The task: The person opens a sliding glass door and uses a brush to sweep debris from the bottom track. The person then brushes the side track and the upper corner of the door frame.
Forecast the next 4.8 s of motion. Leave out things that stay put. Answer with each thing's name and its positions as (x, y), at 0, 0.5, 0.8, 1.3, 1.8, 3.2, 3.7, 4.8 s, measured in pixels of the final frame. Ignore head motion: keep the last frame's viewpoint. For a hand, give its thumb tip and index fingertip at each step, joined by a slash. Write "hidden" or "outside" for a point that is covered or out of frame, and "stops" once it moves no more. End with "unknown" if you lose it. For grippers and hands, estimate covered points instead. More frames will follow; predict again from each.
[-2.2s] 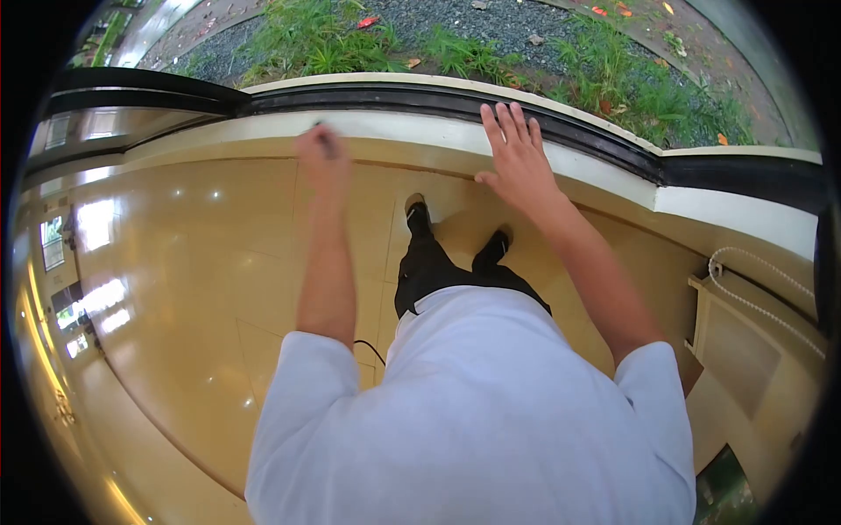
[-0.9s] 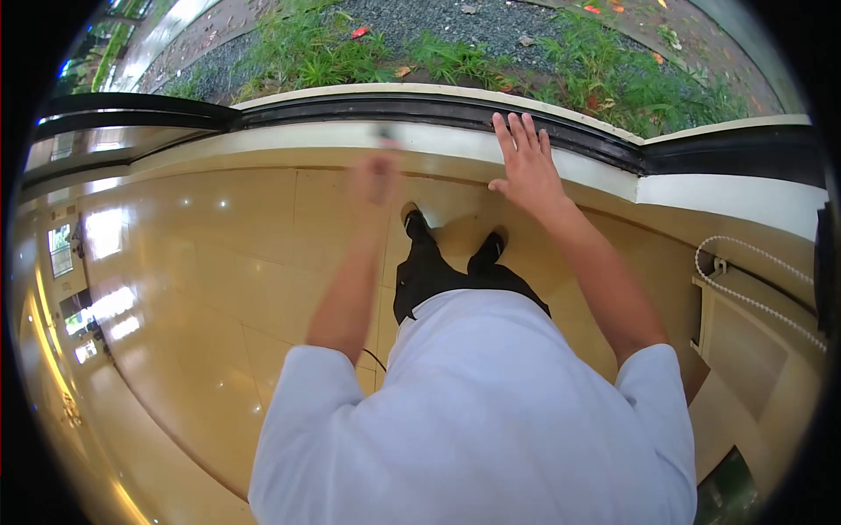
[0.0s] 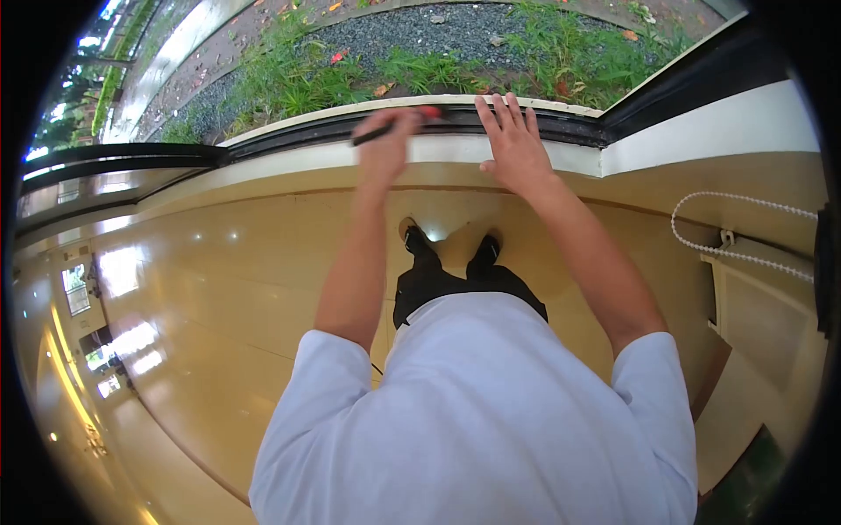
small black brush with red collar: (397, 125) (300, 147) (368, 126) (294, 110) (372, 117) (504, 76) (575, 93) (318, 63)
left hand: (402, 115)/(405, 113) (322, 123)/(318, 125) (374, 115)/(376, 116) (312, 98)/(314, 102) (397, 108)/(397, 105) (531, 86)/(525, 85) (583, 93)/(585, 90) (330, 59)/(330, 62)
right hand: (486, 158)/(480, 96) (467, 154)/(459, 92) (458, 141)/(452, 78) (443, 125)/(443, 61) (497, 141)/(511, 77) (557, 159)/(581, 112) (551, 161)/(580, 128) (517, 141)/(548, 117)

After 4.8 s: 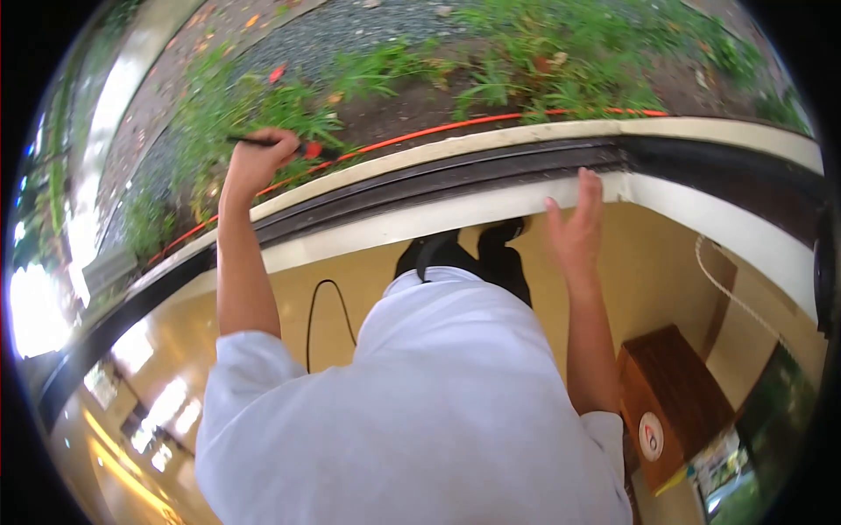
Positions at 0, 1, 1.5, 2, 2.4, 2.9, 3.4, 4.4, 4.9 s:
small black brush with red collar: (282, 146) (446, 126) (394, 147) (231, 201) (237, 201) (483, 97) (586, 89) (610, 130) (625, 146)
left hand: (297, 137)/(296, 138) (450, 136)/(451, 131) (391, 158)/(397, 149) (226, 212)/(229, 210) (232, 208)/(232, 210) (495, 109)/(491, 106) (599, 95)/(594, 93) (629, 144)/(624, 139) (644, 154)/(639, 152)
right hand: (551, 197)/(583, 167) (577, 205)/(596, 167) (461, 196)/(472, 160) (341, 215)/(338, 182) (366, 206)/(367, 173) (537, 200)/(563, 174) (596, 211)/(619, 186) (592, 248)/(627, 232) (589, 275)/(625, 264)

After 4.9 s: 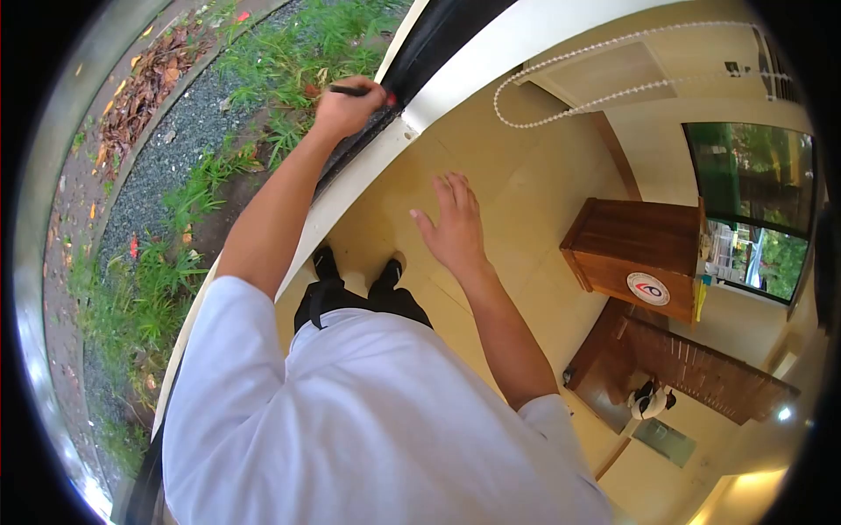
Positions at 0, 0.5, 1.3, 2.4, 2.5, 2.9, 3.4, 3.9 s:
small black brush with red collar: (364, 94) (375, 91) (340, 114) (353, 105) (344, 98) (293, 70) (337, 88) (327, 76)
left hand: (381, 87)/(380, 89) (392, 99)/(388, 96) (353, 123)/(362, 119) (363, 102)/(369, 96) (349, 95)/(355, 88) (322, 71)/(328, 68) (335, 84)/(343, 82) (348, 81)/(357, 75)
right hand: (417, 209)/(438, 174) (439, 230)/(450, 197) (416, 237)/(433, 208) (361, 180)/(377, 146) stops

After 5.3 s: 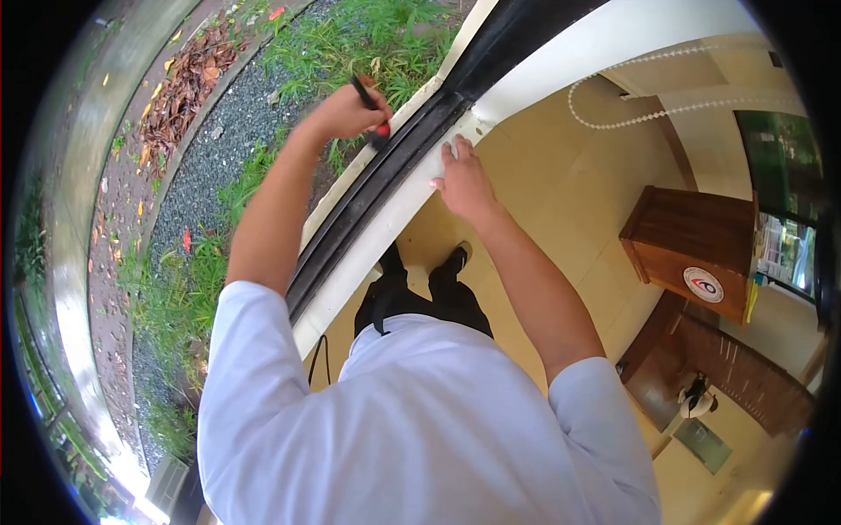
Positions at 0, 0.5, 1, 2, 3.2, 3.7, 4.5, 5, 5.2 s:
small black brush with red collar: (372, 112) (426, 84) (427, 95) (444, 221) (465, 208) (440, 229) (455, 184) (430, 133) (427, 117)
left hand: (382, 108)/(385, 107) (449, 87)/(445, 77) (457, 90)/(445, 91) (445, 200)/(442, 196) (479, 198)/(472, 189) (442, 224)/(433, 221) (455, 169)/(449, 165) (439, 120)/(432, 122) (437, 102)/(433, 106)
right hand: (434, 177)/(448, 141) (444, 183)/(460, 149) (473, 181)/(487, 162) (477, 191)/(485, 170) (490, 189)/(487, 160) (493, 181)/(485, 156) (491, 184)/(485, 151) (474, 160)/(473, 133) (478, 154)/(480, 137)

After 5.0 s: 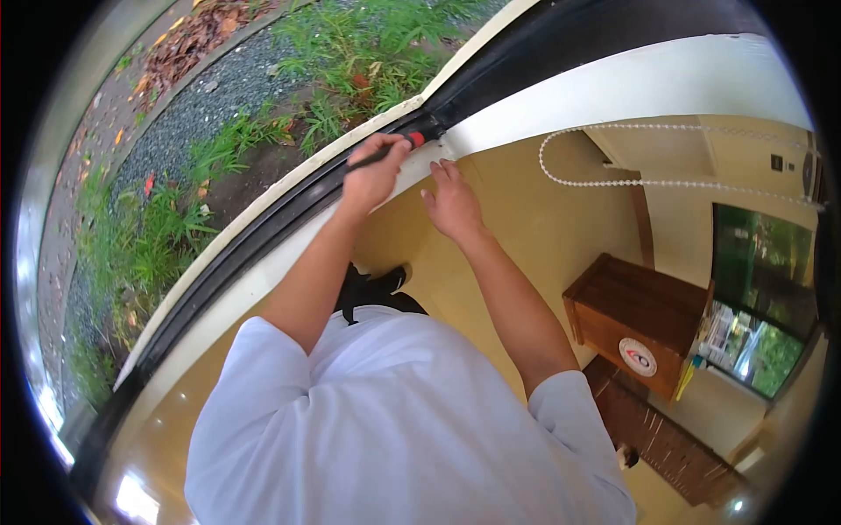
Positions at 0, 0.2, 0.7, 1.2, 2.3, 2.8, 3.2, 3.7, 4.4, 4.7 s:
small black brush with red collar: (392, 150) (394, 133) (368, 123) (397, 165) (414, 134) (395, 127) (396, 138) (396, 140) (381, 117) (407, 100)
left hand: (403, 140)/(397, 140) (407, 121)/(404, 124) (398, 116)/(393, 121) (413, 150)/(411, 155) (431, 127)/(429, 120) (400, 138)/(417, 131) (396, 139)/(410, 144) (408, 138)/(420, 128) (403, 117)/(411, 106) (426, 118)/(430, 113)
right hand: (428, 188)/(436, 161) (434, 182)/(440, 167) (442, 181)/(448, 172) (456, 192)/(457, 187) (421, 192)/(433, 167) (418, 200)/(431, 174) (418, 201)/(430, 174) (415, 200)/(431, 175) (400, 195)/(418, 168) (402, 196)/(418, 169)

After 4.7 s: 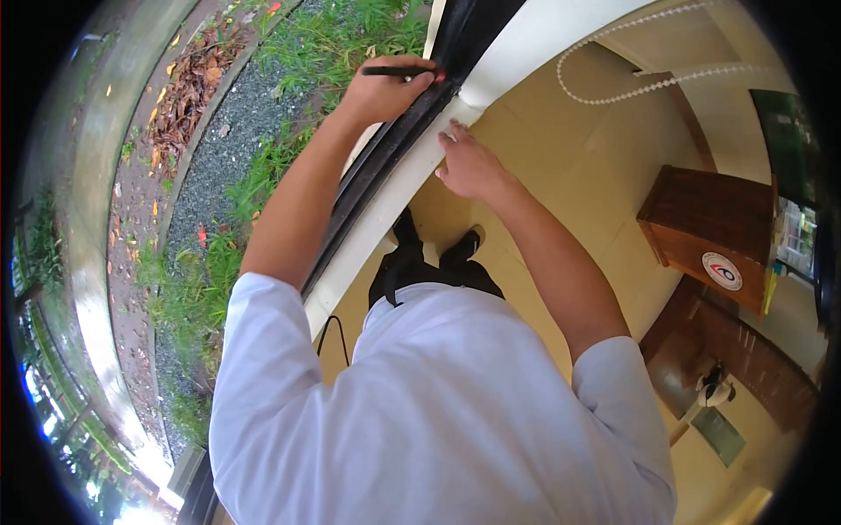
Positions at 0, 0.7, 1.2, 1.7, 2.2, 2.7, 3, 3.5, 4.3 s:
small black brush with red collar: (405, 72) (423, 81) (405, 74) (305, 217) (411, 66) (395, 95) (358, 101) (392, 95) (384, 142)
left hand: (431, 81)/(433, 75) (436, 84)/(433, 79) (426, 84)/(426, 77) (320, 219)/(331, 213) (415, 78)/(423, 72) (392, 110)/(399, 106) (362, 124)/(366, 122) (415, 95)/(418, 82) (410, 135)/(409, 130)
right hand: (441, 165)/(447, 133) (445, 166)/(446, 132) (445, 167)/(444, 131) (446, 172)/(440, 128) (443, 173)/(435, 130) (441, 171)/(432, 130) (444, 174)/(439, 131) (446, 172)/(445, 130) (460, 176)/(456, 149)

